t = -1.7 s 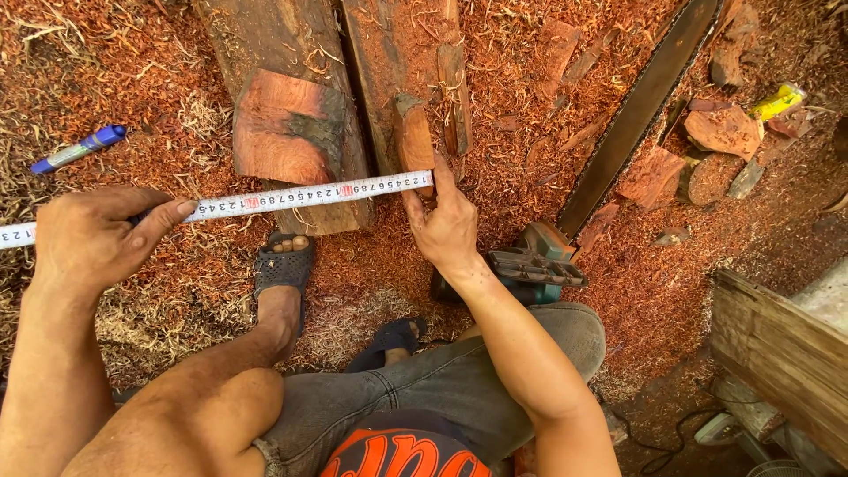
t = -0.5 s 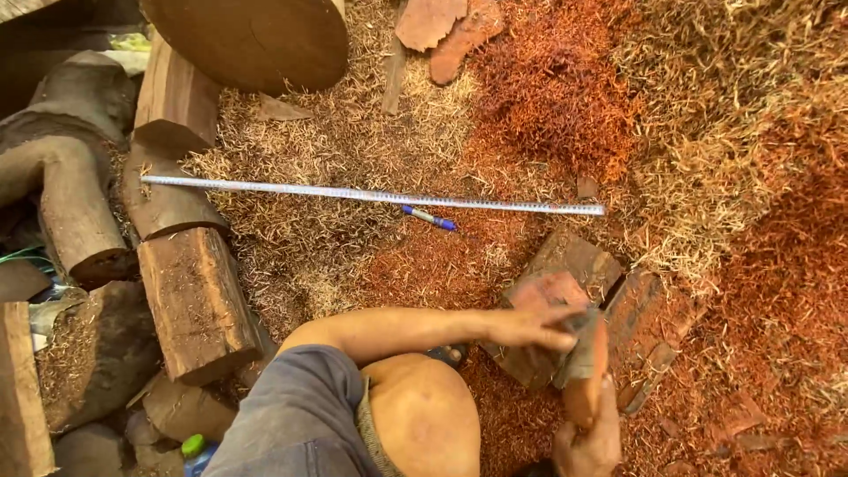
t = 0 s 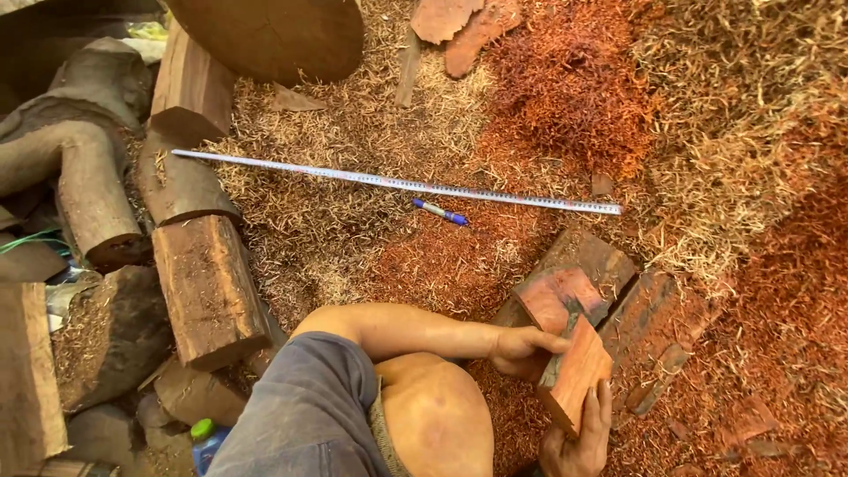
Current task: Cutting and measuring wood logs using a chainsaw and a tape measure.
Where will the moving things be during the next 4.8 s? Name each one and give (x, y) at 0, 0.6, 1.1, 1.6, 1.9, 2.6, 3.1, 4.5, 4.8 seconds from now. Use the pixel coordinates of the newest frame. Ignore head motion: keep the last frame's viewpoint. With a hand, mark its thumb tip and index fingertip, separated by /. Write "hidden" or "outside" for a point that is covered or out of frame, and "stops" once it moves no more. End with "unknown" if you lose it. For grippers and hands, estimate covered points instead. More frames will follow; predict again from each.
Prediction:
reddish split wood piece: (576, 374) (559, 342) (568, 383) (565, 373) (582, 395) (611, 396) (535, 397) (580, 377) (552, 368)
reddish split wood piece with dark bark patch: (559, 298) (559, 298) (559, 298) (559, 298) (559, 298) (529, 312) (521, 316) (552, 379) (533, 370)
left hand: (567, 343)/(593, 363) (535, 406)/(568, 302) (548, 424)/(589, 360) (546, 419)/(589, 346) (551, 418)/(597, 360) (513, 338)/(523, 268) (508, 298)/(531, 287) (520, 394)/(582, 334) (510, 364)/(554, 325)
right hand: (566, 405)/(595, 390) (523, 424)/(566, 388) (544, 436)/(576, 392) (547, 431)/(570, 385) (545, 412)/(572, 388) (604, 415)/(609, 406) (555, 429)/(549, 408) (536, 393)/(609, 379) (520, 377)/(565, 365)

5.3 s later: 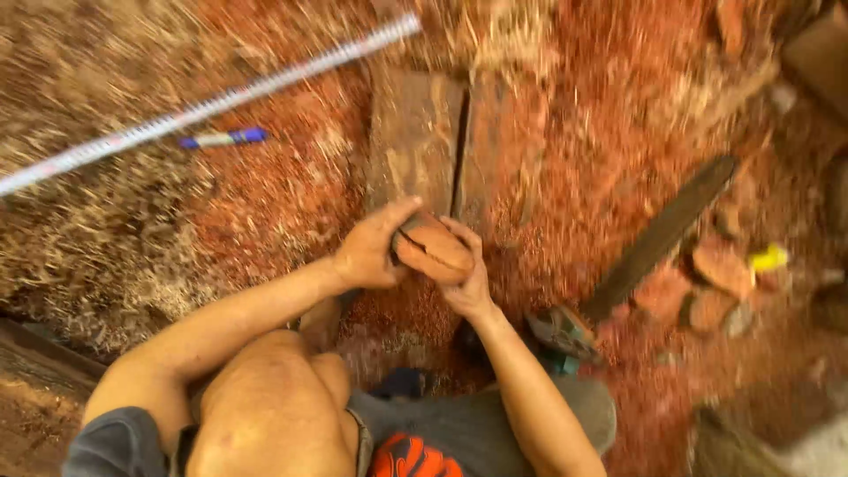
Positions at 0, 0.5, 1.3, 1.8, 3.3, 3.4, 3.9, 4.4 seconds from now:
reddish split wood piece with dark bark patch: (425, 257) (414, 266) (404, 254) (398, 244) (422, 257) (420, 256) (424, 254) (429, 272)
left hand: (413, 264)/(420, 201) (412, 252)/(424, 202) (408, 249)/(420, 203) (414, 250)/(424, 201) (422, 263)/(437, 214) (422, 262)/(438, 214) (426, 261)/(442, 208) (428, 268)/(442, 221)
right hand: (425, 265)/(453, 227) (408, 270)/(440, 218) (413, 256)/(424, 203) (417, 253)/(424, 201) (428, 258)/(455, 211) (428, 257)/(455, 211) (432, 256)/(457, 211) (437, 267)/(458, 219)

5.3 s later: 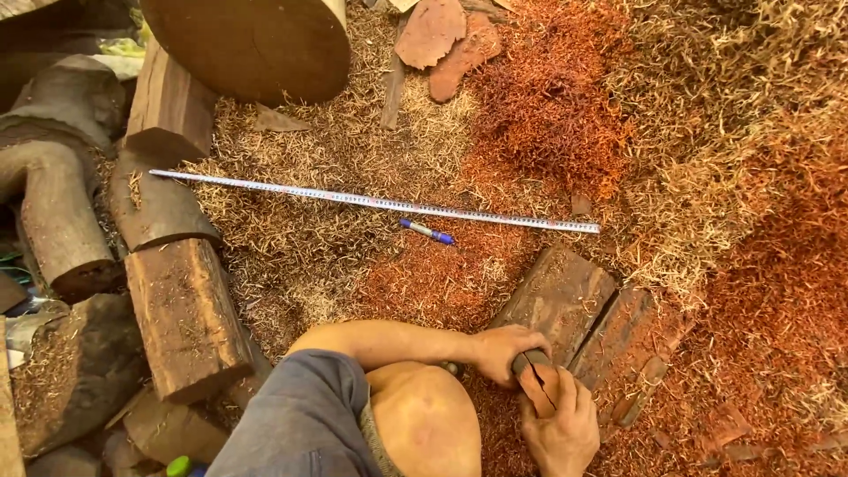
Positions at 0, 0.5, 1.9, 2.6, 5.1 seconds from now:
reddish split wood piece: (546, 379) (545, 379) outside hidden hidden
reddish split wood piece with dark bark patch: (531, 387) (529, 387) outside hidden hidden
right hand: (524, 398)/(564, 368) (523, 397)/(561, 368) outside outside unknown

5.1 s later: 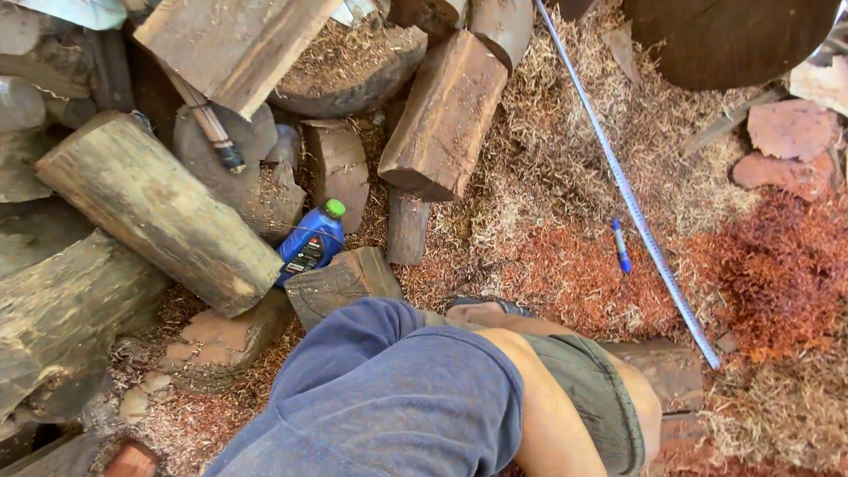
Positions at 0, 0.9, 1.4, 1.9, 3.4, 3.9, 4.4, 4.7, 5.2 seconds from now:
slim gray log with reddish cut end: (407, 225) (407, 225) (407, 225) (407, 225) (403, 172) (628, 250) (779, 399) (654, 371) (647, 386)

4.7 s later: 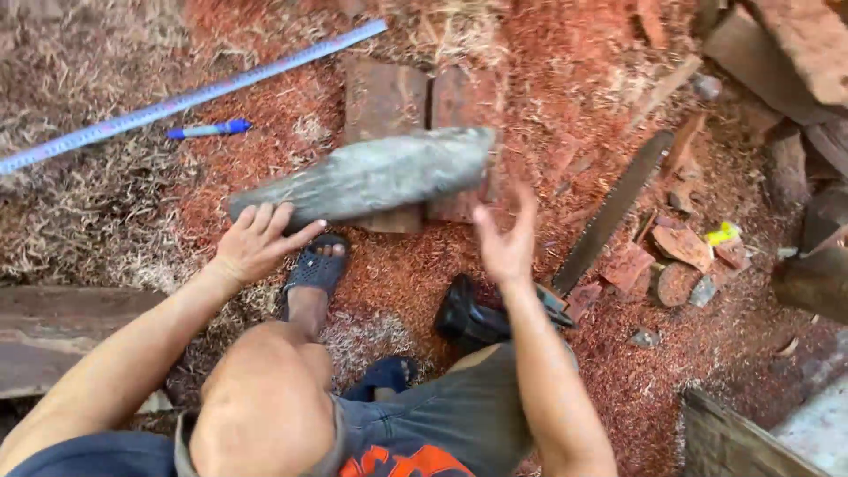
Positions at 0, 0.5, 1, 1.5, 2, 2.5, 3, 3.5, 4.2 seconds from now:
white tape measure strip: (186, 102) (186, 102) (186, 102) (186, 102) (186, 102) (186, 102) (186, 102) (274, 78) (233, 300)
slim gray log with reddish cut end: (364, 176) (381, 190) (388, 205) (378, 173) (373, 182) (401, 167) (566, 318) (624, 327) (648, 432)
left hand: (284, 238)/(319, 220) (297, 199)/(280, 173) (264, 216)/(258, 204) (238, 162)/(244, 138) (255, 164)/(271, 151) (386, 259)/(384, 139) (498, 390)/(555, 273) (259, 78)/(237, 59) (219, 298)/(203, 287)
right hand: (478, 208)/(513, 180) (474, 220)/(515, 193) (498, 212)/(490, 199) (495, 237)/(499, 179) (493, 248)/(492, 179) (500, 240)/(512, 197) (484, 346)/(589, 285) (530, 381)/(656, 366) (492, 409)/(627, 416)

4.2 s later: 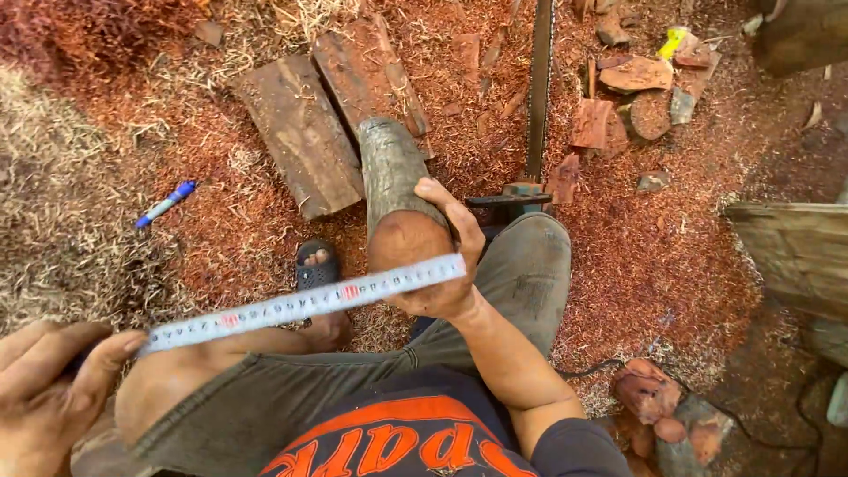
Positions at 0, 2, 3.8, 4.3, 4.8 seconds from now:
white tape measure strip: (172, 337) outside hidden hidden hidden
slim gray log with reddish cut end: (400, 199) (388, 230) (468, 92) (465, 115) (353, 181)
left hand: (128, 335)/(112, 334) (159, 303)/(160, 285) unknown
right hand: (375, 286)/(453, 209) (476, 285)/(539, 205) (430, 126)/(488, 93) (459, 121)/(499, 106) (403, 174)/(400, 173)

